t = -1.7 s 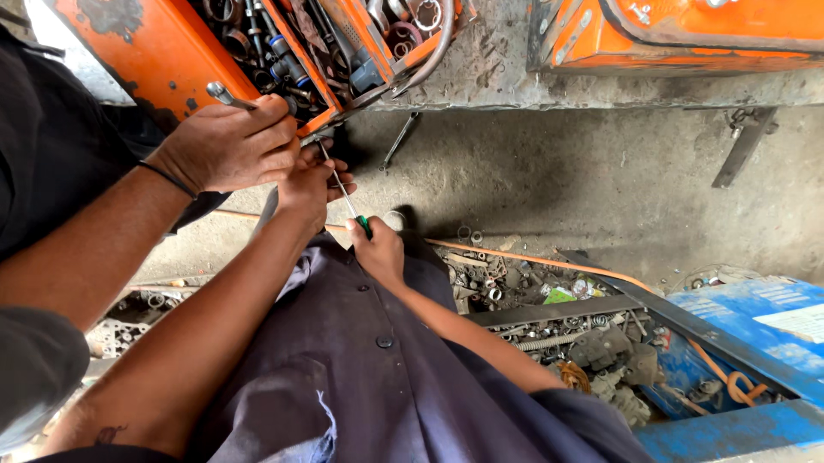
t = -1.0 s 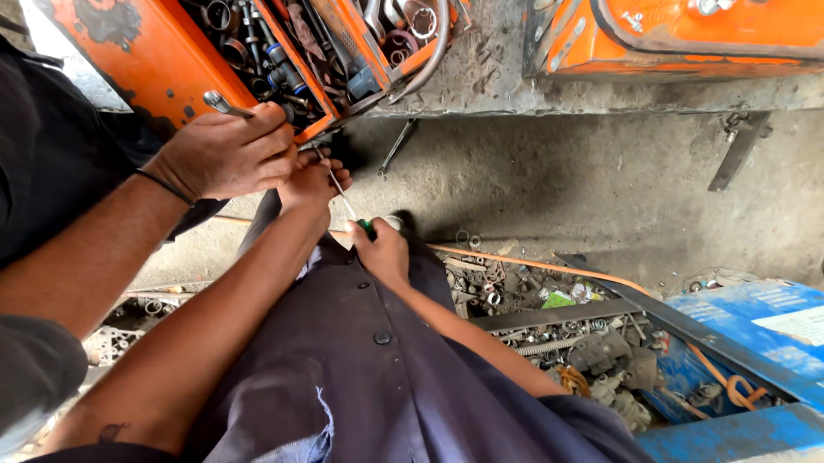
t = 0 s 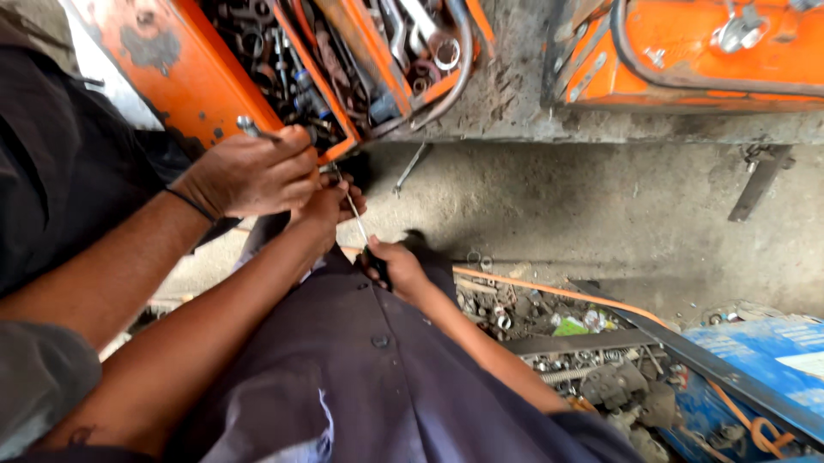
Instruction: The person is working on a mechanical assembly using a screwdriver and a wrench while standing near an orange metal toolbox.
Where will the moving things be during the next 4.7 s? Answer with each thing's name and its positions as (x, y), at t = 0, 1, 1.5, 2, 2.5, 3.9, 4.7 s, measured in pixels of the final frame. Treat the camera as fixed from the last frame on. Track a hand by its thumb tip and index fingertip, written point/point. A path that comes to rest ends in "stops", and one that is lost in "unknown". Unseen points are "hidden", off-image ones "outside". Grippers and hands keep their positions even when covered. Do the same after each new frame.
right hand: (369, 233)/(367, 258) (374, 239)/(369, 267) (364, 244)/(377, 257) (370, 240)/(366, 262) (364, 244)/(378, 254) (363, 249)/(370, 260) (372, 236)/(364, 263)

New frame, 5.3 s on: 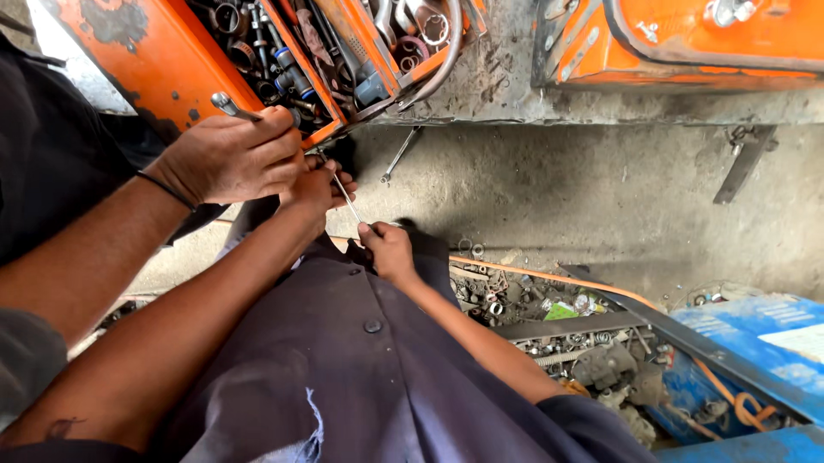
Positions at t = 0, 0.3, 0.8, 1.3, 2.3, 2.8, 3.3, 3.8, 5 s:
left hand: (331, 162)/(334, 169) (331, 163)/(331, 168) (338, 177)/(347, 180) (340, 175)/(344, 178) (332, 161)/(335, 168) (329, 159)/(336, 165) (327, 157)/(331, 162) (333, 167)/(338, 172) (332, 162)/(335, 165)

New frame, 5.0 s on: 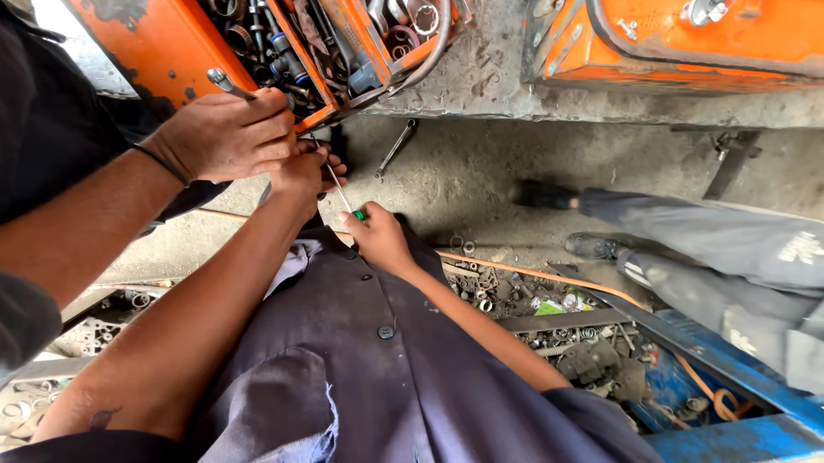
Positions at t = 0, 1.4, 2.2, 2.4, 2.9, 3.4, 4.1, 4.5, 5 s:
right hand: (342, 215)/(356, 224) (350, 197)/(341, 229) (353, 205)/(350, 232) (347, 208)/(347, 233) (347, 213)/(361, 228) (348, 211)/(343, 236) (355, 201)/(349, 225) (345, 213)/(362, 219) (356, 205)/(347, 228)

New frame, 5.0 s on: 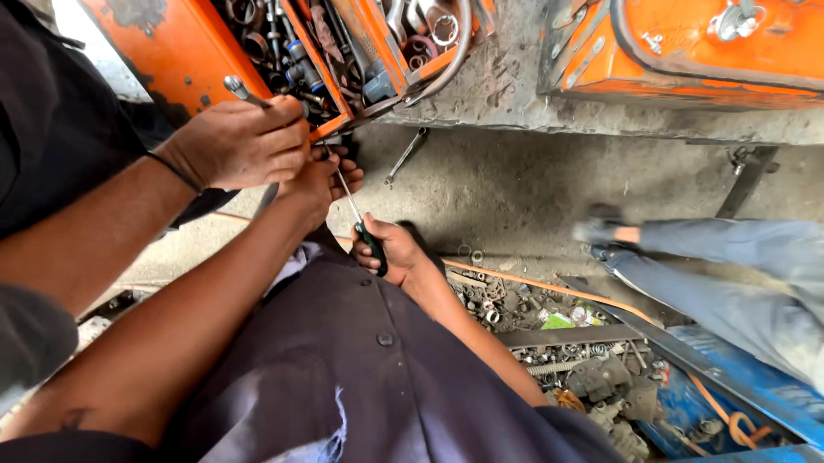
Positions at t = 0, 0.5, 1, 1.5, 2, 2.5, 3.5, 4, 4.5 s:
right hand: (367, 214)/(357, 237) (358, 219)/(372, 235) (351, 216)/(359, 236) (366, 216)/(356, 241) (352, 221)/(368, 236) stops

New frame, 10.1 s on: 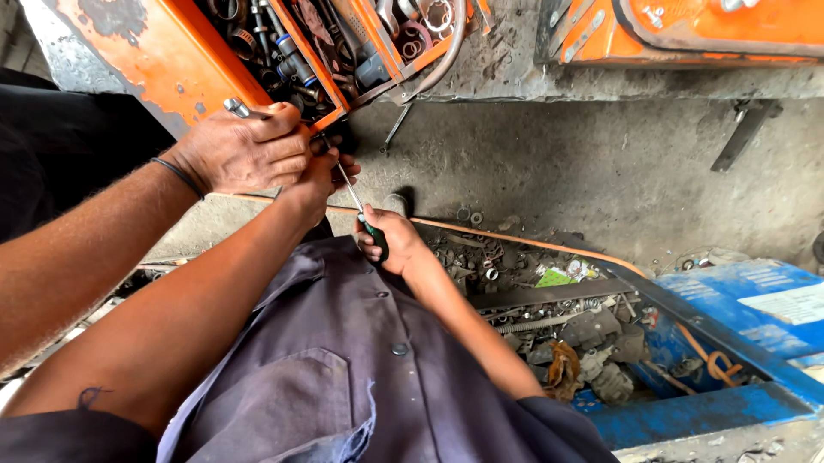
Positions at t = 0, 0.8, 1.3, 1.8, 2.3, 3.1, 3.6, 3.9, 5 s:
right hand: (366, 206)/(359, 228) (371, 202)/(367, 226) (360, 210)/(378, 221) (375, 200)/(375, 220) (360, 206)/(375, 221) (367, 204)/(381, 215) (356, 208)/(362, 226) (364, 207)/(374, 219) (364, 205)/(361, 223)

